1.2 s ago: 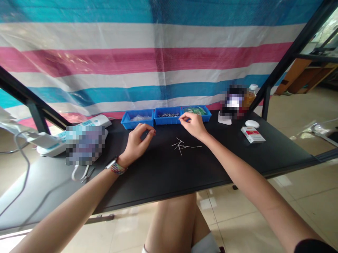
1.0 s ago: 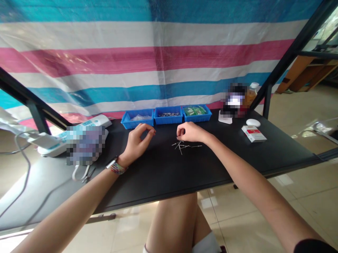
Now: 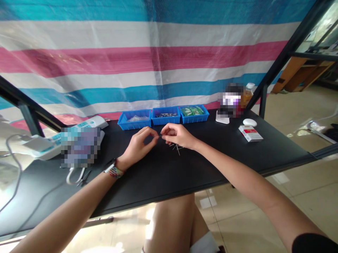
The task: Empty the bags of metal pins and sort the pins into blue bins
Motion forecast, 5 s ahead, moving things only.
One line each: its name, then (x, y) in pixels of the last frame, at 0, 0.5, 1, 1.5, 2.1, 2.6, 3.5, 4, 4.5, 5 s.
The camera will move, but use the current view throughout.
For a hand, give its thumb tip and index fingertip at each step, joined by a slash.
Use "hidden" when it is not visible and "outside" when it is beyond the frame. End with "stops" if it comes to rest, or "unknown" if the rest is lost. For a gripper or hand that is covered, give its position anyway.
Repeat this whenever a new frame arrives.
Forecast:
thin metal pin: (160, 135) (161, 131) (161, 132) (160, 133) (162, 134) (175, 118) hidden hidden hidden hidden
left hand: (158, 137)/(157, 139) (157, 135)/(154, 134) (155, 134)/(154, 139) (156, 134)/(155, 137) (157, 136)/(155, 139) (154, 134)/(154, 132) (157, 136)/(157, 134) (156, 133)/(154, 137) (157, 135)/(154, 136) (156, 134)/(154, 138)
right hand: (160, 140)/(163, 135) (162, 133)/(166, 132) (163, 134)/(166, 131) (162, 134)/(166, 133) (164, 137)/(168, 134) (173, 119)/(173, 120) (167, 132)/(168, 133) (163, 135)/(165, 133) (163, 134)/(162, 130) (163, 135)/(166, 132)

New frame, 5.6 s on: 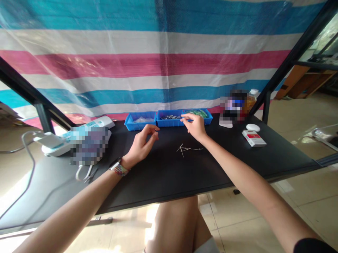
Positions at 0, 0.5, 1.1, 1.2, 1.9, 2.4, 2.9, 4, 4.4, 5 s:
thin metal pin: (180, 147) (178, 145) (167, 138) (166, 137) (166, 135) (166, 136) hidden hidden hidden hidden
thin metal pin: hidden hidden hidden hidden hidden hidden (186, 148) (167, 134) (167, 134) (164, 135)
left hand: (157, 133)/(158, 131) (159, 134)/(160, 135) (163, 138)/(163, 140) (163, 137)/(162, 139) (161, 137)/(161, 138) (161, 136)/(160, 137) (161, 137)/(162, 135) (166, 142)/(164, 138) (164, 140)/(163, 137) (161, 135)/(159, 139)
right hand: (182, 118)/(180, 116) (183, 145)/(181, 145) (169, 138)/(170, 141) (168, 138)/(169, 139) (167, 133)/(172, 134) (168, 138)/(173, 135) (180, 132)/(179, 133) (170, 131)/(172, 131) (170, 130)/(172, 131) (167, 134)/(170, 135)

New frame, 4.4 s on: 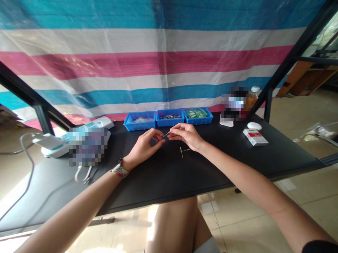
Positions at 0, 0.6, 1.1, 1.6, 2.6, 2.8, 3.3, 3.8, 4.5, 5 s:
thin metal pin: (182, 153) (182, 153) (182, 153) (182, 153) (176, 144) (166, 138) (167, 138) (166, 136) (166, 135) (170, 115)
left hand: (164, 140)/(163, 138) (160, 135)/(159, 139) (161, 135)/(159, 140) (159, 133)/(159, 139) (159, 134)/(159, 139) (163, 140)/(163, 138) (163, 140)/(163, 141) (162, 138)/(160, 144) (161, 136)/(159, 139) (158, 134)/(159, 132)
right hand: (170, 130)/(172, 131) (167, 134)/(170, 135) (166, 136)/(170, 134) (170, 133)/(174, 131) (179, 143)/(177, 142) (171, 139)/(171, 136) (168, 137)/(170, 136) (168, 138)/(171, 135) (167, 135)/(171, 133) (174, 119)/(175, 118)

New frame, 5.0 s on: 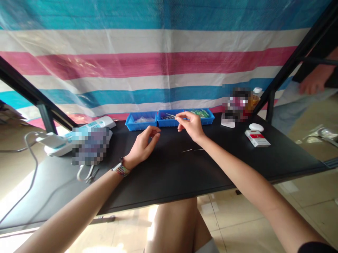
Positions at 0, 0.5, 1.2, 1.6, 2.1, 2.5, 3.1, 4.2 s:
thin metal pin: (187, 150) (185, 151) (167, 138) (167, 137) (167, 135) (166, 132) hidden hidden
thin metal pin: (199, 150) (199, 150) hidden hidden hidden hidden (198, 150) (166, 136)
left hand: (159, 135)/(160, 132) (160, 137)/(161, 136) (163, 141)/(164, 141) (162, 138)/(161, 141) (162, 138)/(161, 140) (160, 136)/(159, 137) (158, 135)/(157, 138) (162, 135)/(159, 140)
right hand: (175, 119)/(176, 118) (190, 152)/(189, 149) (168, 140)/(170, 138) (170, 136)/(173, 136) (169, 136)/(172, 134) (171, 131)/(175, 129) (202, 153)/(201, 149) (168, 140)/(172, 137)

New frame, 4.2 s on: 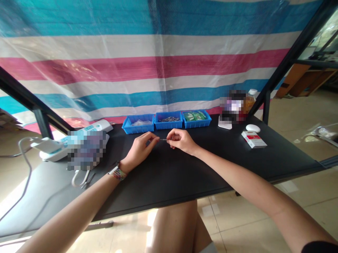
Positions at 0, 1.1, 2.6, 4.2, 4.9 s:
blue plastic bin: (139, 124) (139, 124) (164, 150) (183, 135) (181, 126)
pile of small clear plastic bags: (140, 123) (140, 123) (164, 149) (182, 153) (181, 156)
left hand: (159, 138)/(156, 143) (159, 140)/(157, 145) (168, 153)/(166, 138) (176, 157)/(166, 138) (176, 147)/(164, 127)
right hand: (165, 143)/(169, 140) (167, 141)/(171, 140) (194, 156)/(191, 155) (187, 135)/(178, 129) (184, 127)/(178, 112)

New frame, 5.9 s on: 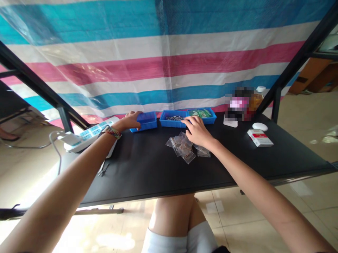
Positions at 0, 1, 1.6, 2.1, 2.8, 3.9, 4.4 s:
blue plastic bin: (174, 119) (173, 127) (173, 128) (193, 127) (215, 133) (188, 131) (193, 129)
heap of metal pins: (175, 118) (175, 126) (174, 127) (195, 126) (216, 136) (193, 143) (193, 145)
left hand: (140, 128)/(143, 113) (154, 127)/(156, 118) (162, 130)/(161, 124) (179, 130)/(180, 114) (200, 168)/(198, 156) (197, 162)/(196, 162) (198, 166)/(195, 159)
right hand: (188, 130)/(180, 122) (187, 127)/(191, 132) (185, 128)/(190, 132) (207, 134)/(208, 120) (224, 144)/(228, 128) (209, 149)/(202, 137) (214, 146)/(206, 138)

